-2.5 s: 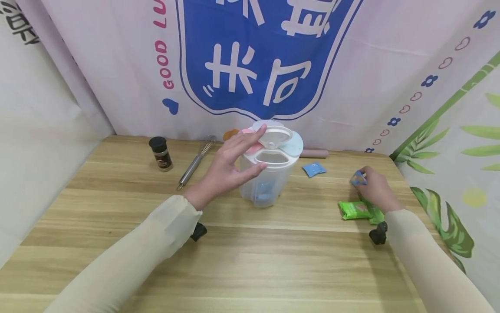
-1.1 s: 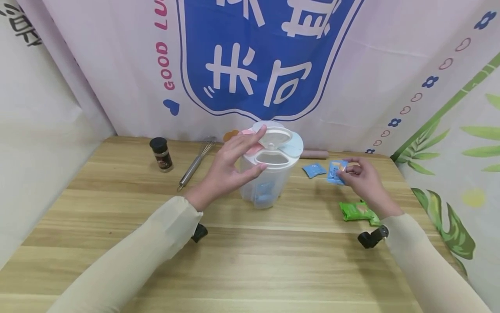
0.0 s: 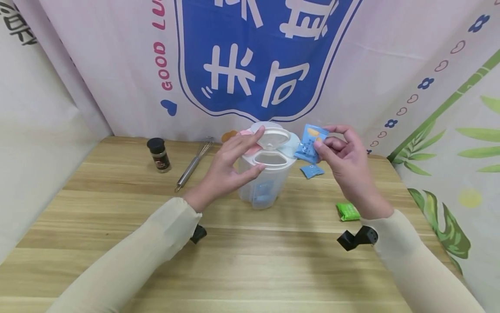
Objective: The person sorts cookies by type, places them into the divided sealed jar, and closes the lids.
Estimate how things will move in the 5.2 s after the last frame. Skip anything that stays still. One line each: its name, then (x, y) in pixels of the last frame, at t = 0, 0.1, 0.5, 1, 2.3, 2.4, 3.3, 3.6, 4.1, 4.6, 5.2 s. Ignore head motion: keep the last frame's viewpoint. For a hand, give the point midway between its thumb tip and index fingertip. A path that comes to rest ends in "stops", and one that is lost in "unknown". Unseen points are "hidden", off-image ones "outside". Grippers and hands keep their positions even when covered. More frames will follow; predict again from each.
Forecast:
blue cookie packet: (311, 143) (307, 144) (291, 142) (277, 148) (275, 152) (275, 152) hidden hidden hidden hidden hidden
right hand: (311, 137) (307, 138) (293, 139) (279, 147) (275, 149) (274, 149) (293, 145) (309, 144) (310, 170) (305, 172) (303, 173)

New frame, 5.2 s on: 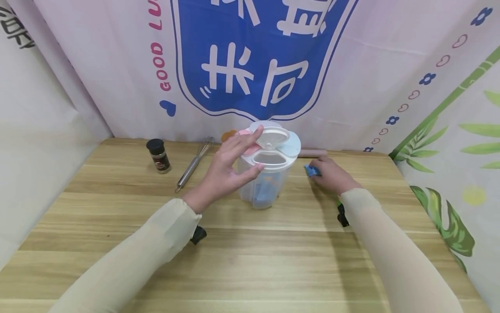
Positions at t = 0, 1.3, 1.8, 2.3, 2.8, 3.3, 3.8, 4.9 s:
blue cookie packet: (312, 171) (317, 170) (327, 167) (325, 170) (321, 172) (316, 171) (320, 158) (295, 140)
right hand: (303, 172) (307, 170) (313, 164) (320, 166) (318, 162) (310, 165) (313, 154) (292, 132)

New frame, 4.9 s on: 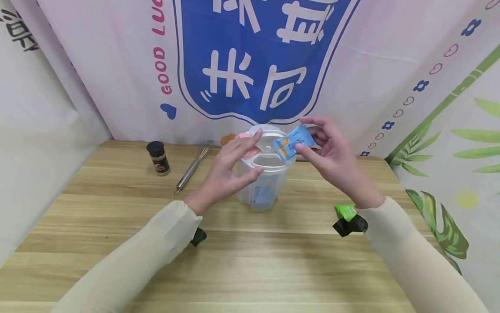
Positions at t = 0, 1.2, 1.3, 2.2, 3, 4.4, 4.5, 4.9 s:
blue cookie packet: (295, 143) (276, 156) (275, 157) hidden hidden hidden hidden hidden
right hand: (291, 135) (267, 154) (266, 154) (282, 137) (276, 140) (275, 154) (274, 156) (275, 164)

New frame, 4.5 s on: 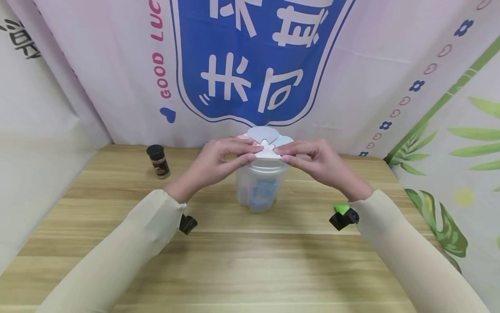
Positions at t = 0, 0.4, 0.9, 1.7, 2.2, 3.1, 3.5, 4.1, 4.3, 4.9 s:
left hand: (251, 154) (252, 158) (251, 161) (251, 162) (226, 140) (230, 173) (232, 174) (226, 162) (225, 159) (227, 150)
right hand: (272, 157) (272, 165) (272, 167) (271, 168) (299, 133) (272, 145) (270, 148) (274, 154) (278, 156) (280, 171)

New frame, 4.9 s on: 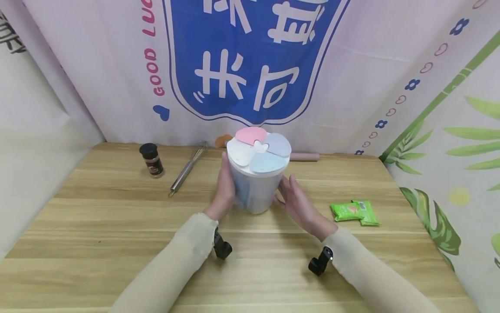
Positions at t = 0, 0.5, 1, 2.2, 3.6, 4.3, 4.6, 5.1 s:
right hand: (276, 170) (279, 178) (278, 180) (275, 158) (266, 170) (266, 169) (265, 165) (265, 158)

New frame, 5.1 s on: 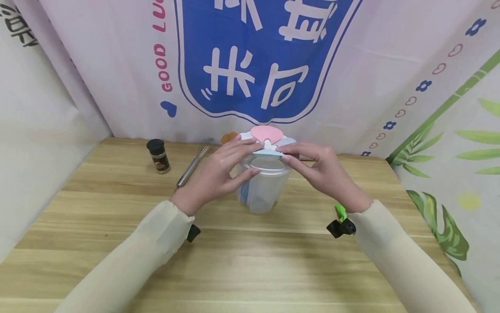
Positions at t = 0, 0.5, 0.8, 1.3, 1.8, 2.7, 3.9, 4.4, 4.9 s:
green cookie packet: (341, 213) (341, 213) (341, 213) (341, 213) (341, 213) (346, 211) (351, 215) (352, 215) (348, 202)
right hand: (273, 157) (276, 147) (276, 144) (278, 143) (306, 159) (337, 208) (338, 212) (339, 209) (338, 192)

